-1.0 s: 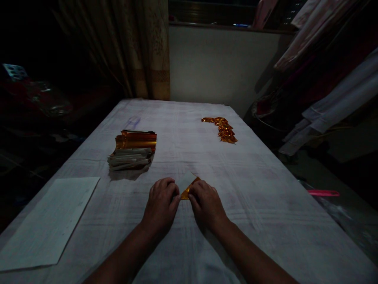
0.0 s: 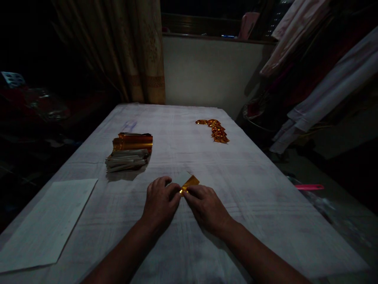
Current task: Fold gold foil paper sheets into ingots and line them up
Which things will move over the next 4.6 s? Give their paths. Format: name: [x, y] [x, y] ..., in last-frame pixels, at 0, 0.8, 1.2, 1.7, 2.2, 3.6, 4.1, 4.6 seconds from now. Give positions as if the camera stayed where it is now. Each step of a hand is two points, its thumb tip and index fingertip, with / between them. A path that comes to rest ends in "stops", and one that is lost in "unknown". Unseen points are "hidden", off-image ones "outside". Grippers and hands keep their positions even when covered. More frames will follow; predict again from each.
gold foil paper sheet: [187, 185] [187, 186] [186, 187] [185, 187] [179, 196] stops
left hand: [178, 193]/[180, 191] [173, 194]/[181, 190] [182, 199]/[181, 198] [174, 194]/[177, 196] [177, 204]/[178, 200] [182, 199]/[177, 198] [181, 198]/[177, 196] [178, 198]/[175, 196]
right hand: [190, 201]/[180, 194] [190, 206]/[183, 193] [197, 196]/[188, 190] [196, 192]/[188, 186] [185, 206]/[183, 205] [188, 197]/[192, 201] [188, 197]/[192, 200] [187, 198]/[188, 199]

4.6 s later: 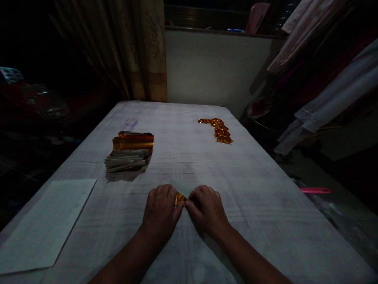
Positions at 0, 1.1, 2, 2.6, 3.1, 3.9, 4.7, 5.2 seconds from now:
gold foil paper sheet: [181, 197] [182, 198] [182, 163] [183, 163] [184, 169] [184, 169] [185, 169] [185, 166]
left hand: [180, 200]/[176, 199] [178, 198]/[175, 201] [183, 162]/[179, 163] [179, 174]/[185, 164] [179, 175]/[183, 170] [183, 173]/[183, 172] [179, 173]/[182, 170] [178, 166]/[178, 168]
right hand: [188, 201]/[190, 202] [197, 198]/[189, 196] [189, 168]/[186, 165] [186, 174]/[182, 165] [189, 175]/[185, 168] [187, 173]/[187, 168] [191, 168]/[188, 168] [192, 165]/[190, 165]

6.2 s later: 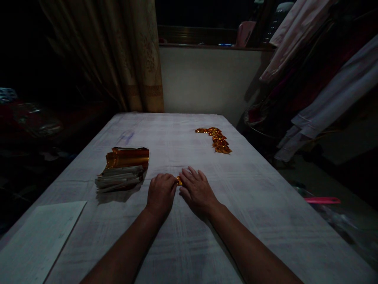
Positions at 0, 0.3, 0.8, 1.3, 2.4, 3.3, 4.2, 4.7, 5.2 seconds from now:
gold foil paper sheet: [179, 181] [180, 180] [184, 180] [180, 182] [178, 182] [183, 183] [181, 188] [180, 189] [179, 183]
left hand: [175, 184]/[176, 184] [173, 183]/[175, 184] [183, 191]/[185, 178] [172, 194]/[173, 183] [177, 199]/[178, 182] [174, 195]/[178, 183] [170, 189]/[174, 190] [180, 196]/[177, 190] [180, 195]/[184, 191]
right hand: [181, 187]/[179, 175] [180, 191]/[182, 175] [183, 191]/[185, 175] [183, 191]/[186, 175] [178, 196]/[176, 180] [191, 188]/[190, 184] [198, 190]/[188, 182] [194, 187]/[188, 180] [196, 188]/[188, 185]

